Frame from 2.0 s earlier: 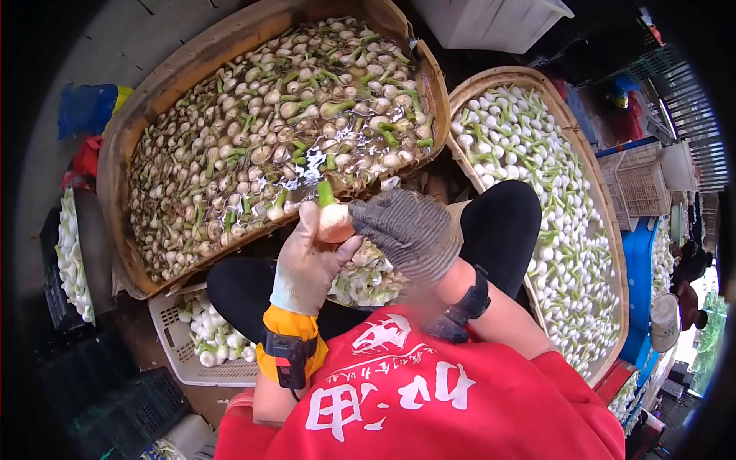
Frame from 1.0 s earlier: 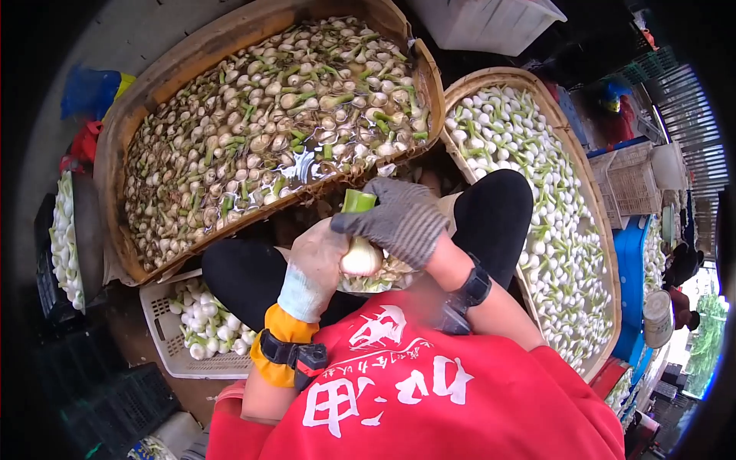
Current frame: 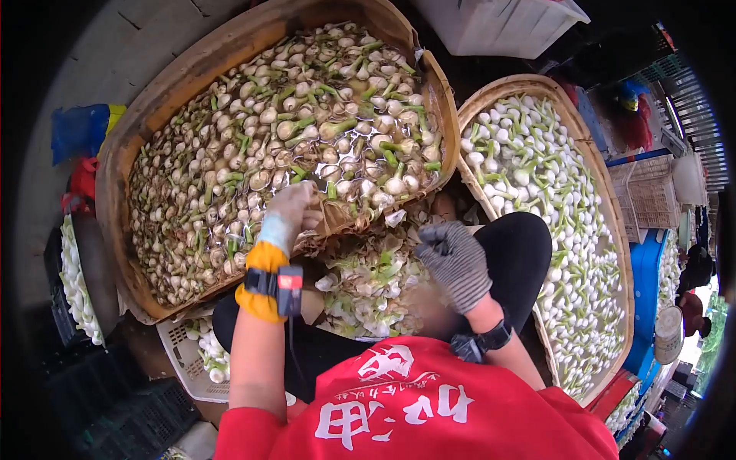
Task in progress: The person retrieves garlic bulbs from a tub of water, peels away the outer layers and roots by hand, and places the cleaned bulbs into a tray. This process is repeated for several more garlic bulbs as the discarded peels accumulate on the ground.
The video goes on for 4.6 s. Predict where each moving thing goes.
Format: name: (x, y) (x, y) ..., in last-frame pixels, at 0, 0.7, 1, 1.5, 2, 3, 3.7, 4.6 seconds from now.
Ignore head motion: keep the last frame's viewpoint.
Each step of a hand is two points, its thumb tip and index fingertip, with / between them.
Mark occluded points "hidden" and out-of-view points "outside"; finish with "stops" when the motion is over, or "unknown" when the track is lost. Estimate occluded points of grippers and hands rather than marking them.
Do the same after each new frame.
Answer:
garlic bulb with green stem: hidden (336, 241) (350, 275) (335, 292) (338, 328) hidden hidden hidden
garlic bulb with green stem: hidden hidden hidden hidden hidden hidden (330, 219) (345, 311)
left hand: (308, 187)/(312, 190) (306, 206)/(348, 220) (326, 260)/(352, 262) (306, 289)/(338, 262) (343, 327)/(362, 311) (332, 235)/(340, 230) (311, 199)/(338, 194) (327, 313)/(361, 276)
right hand: (420, 251)/(428, 234) (374, 253)/(371, 239) (366, 288)/(366, 274) (357, 304)/(363, 298) (376, 288)/(371, 276) (432, 245)/(443, 228) (389, 258)/(389, 247) (359, 317)/(365, 311)

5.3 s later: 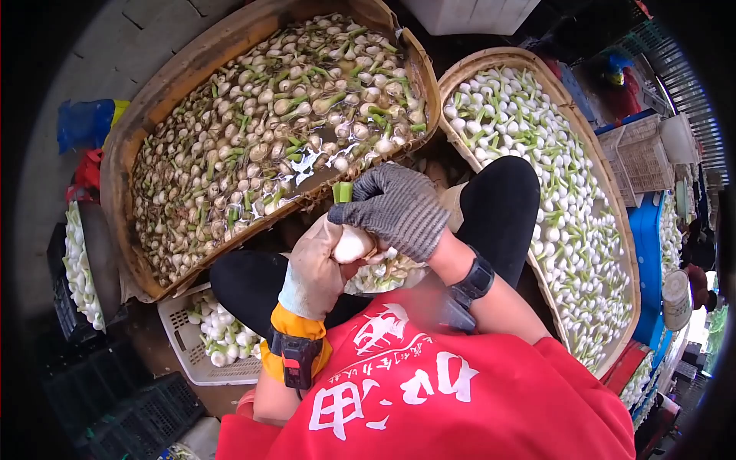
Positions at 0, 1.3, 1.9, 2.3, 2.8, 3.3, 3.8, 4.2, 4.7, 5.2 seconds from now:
garlic bulb with green stem: hidden hidden (318, 163) (336, 193) (335, 242) (362, 256) (402, 175) hidden hidden hidden
left hand: (333, 219)/(361, 218) (351, 153)/(343, 153) (295, 141)/(329, 145) (342, 186)/(353, 183) (316, 225)/(349, 205) (345, 235)/(367, 222) (320, 226)/(328, 216) (329, 176)/(337, 172) (360, 174)/(362, 167) (317, 154)/(351, 158)
right hand: (336, 209)/(359, 208) (381, 219)/(378, 217) (361, 180)/(362, 170) (350, 201)/(354, 190) (409, 133)/(420, 138) (344, 227)/(368, 212) (427, 172)/(437, 162) (439, 153)/(441, 148) (402, 228)/(400, 229) (380, 199)/(378, 188)

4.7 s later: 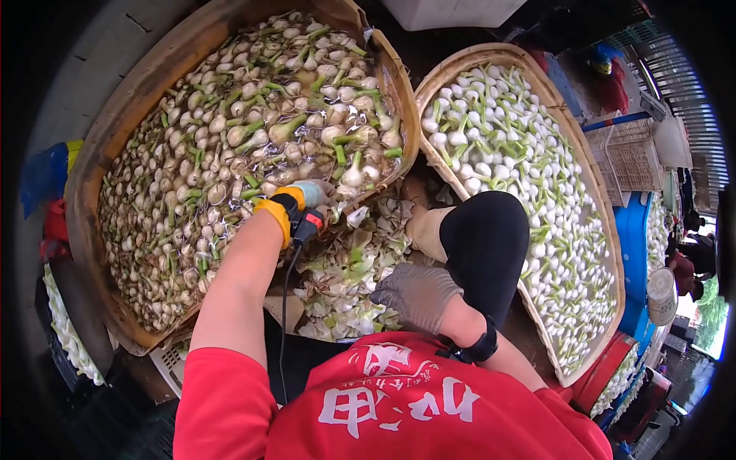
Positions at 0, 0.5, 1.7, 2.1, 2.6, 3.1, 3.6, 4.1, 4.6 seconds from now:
garlic bulb with green stem: hidden (308, 277) (318, 356) (322, 356) (324, 350) (312, 343) (338, 343) (314, 333) (331, 376)
left hand: (330, 210)/(332, 197) (274, 257)/(316, 250) (321, 373)/(319, 319) (301, 349)/(337, 331) (354, 365)/(298, 316) (341, 358)/(281, 310) (270, 336)/(316, 326) (270, 329)/(317, 328) (307, 367)/(345, 351)
right hand: (381, 301)/(378, 295) (355, 301)/(352, 284) (322, 358)/(315, 331) (342, 336)/(325, 316) (326, 357)/(330, 315) (345, 322)/(351, 302) (353, 329)/(341, 308) (347, 336)/(339, 314) (374, 259)/(376, 252)

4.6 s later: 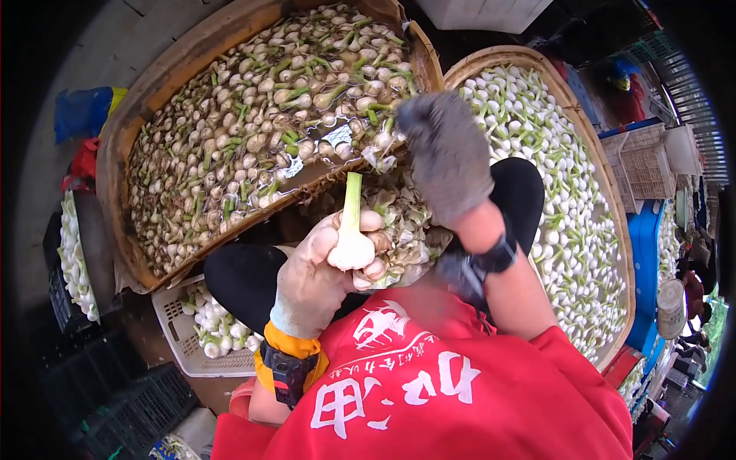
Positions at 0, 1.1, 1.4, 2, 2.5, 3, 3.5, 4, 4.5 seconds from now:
garlic bulb with green stem: (351, 246) (348, 216) (291, 199) (374, 218) (401, 171) hidden hidden hidden hidden
garlic bulb with green stem: hidden hidden hidden hidden hidden hidden (337, 190) (336, 214) (334, 239)
left hand: (329, 229)/(370, 220) (354, 228)/(348, 207) (268, 198)/(281, 193) (297, 203)/(315, 196) (319, 171)/(323, 178) (338, 138)/(336, 157) (319, 154)/(334, 151) (305, 183)/(337, 190) (316, 211)/(353, 217)
right hand: (406, 130)/(408, 124) (366, 217)/(371, 210) (397, 239)/(385, 224) (383, 231)/(360, 190) (409, 201)/(403, 187) (395, 203)/(396, 201) (353, 196)/(348, 186) (352, 217)/(357, 215) (374, 177)/(377, 173)

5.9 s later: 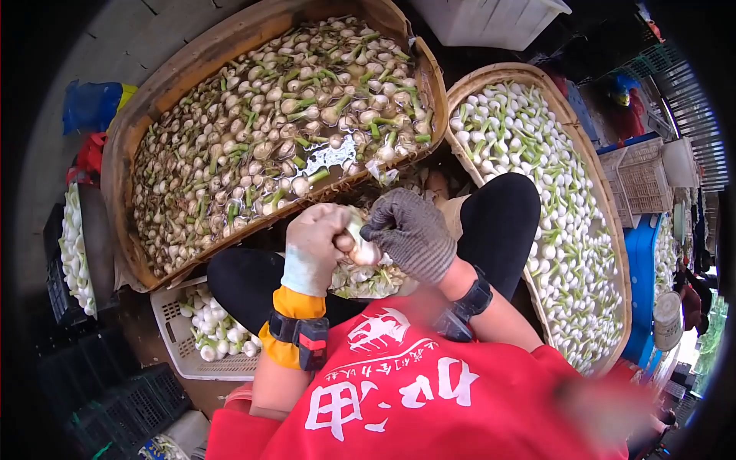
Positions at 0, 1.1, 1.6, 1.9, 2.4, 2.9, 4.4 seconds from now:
garlic bulb with green stem: (361, 245) (319, 245) (519, 133) (548, 125) hidden hidden hidden
garlic bulb with green stem: (301, 185) (301, 185) (310, 189) (316, 191) (325, 194) (336, 224) (351, 210)
left hand: (342, 215)/(349, 224) (304, 225)/(318, 225) (295, 171)/(291, 179) (315, 200)/(317, 189) (297, 168)/(331, 170) (324, 193)/(340, 206) (342, 237)/(345, 226)
right hand: (371, 234)/(378, 221) (381, 242)/(376, 201) (501, 143)/(510, 136) (557, 117)/(567, 120) (362, 200)/(360, 192) (361, 230)/(367, 220) (369, 231)/(376, 212)

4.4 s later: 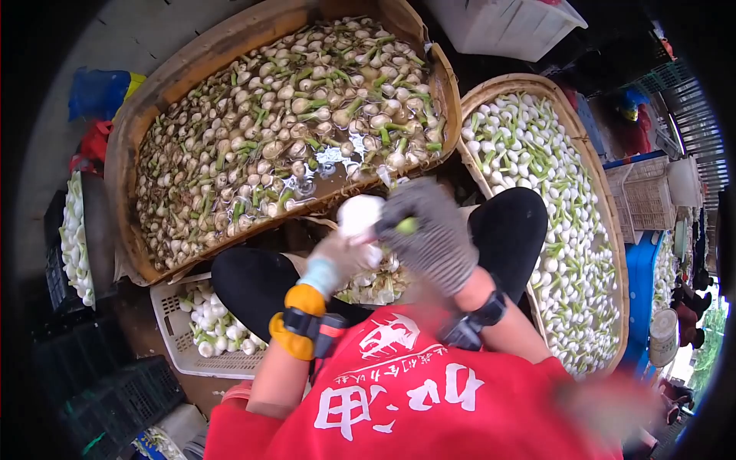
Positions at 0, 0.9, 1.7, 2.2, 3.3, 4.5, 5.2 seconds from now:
garlic bulb with green stem: hidden hidden (359, 219) (335, 241) (358, 278) (358, 246) (373, 246)
left hand: (350, 243)/(353, 232) (363, 153)/(367, 163) (334, 200)/(370, 197) (302, 226)/(352, 214) (361, 266)/(381, 260) (322, 229)/(317, 221) (281, 208)/(305, 215)
right hand: (383, 243)/(392, 225) (405, 218)/(404, 207) (373, 234)/(379, 228) (382, 237)/(376, 215) (389, 219)/(390, 213) (379, 242)/(380, 228) (369, 262)/(358, 228)

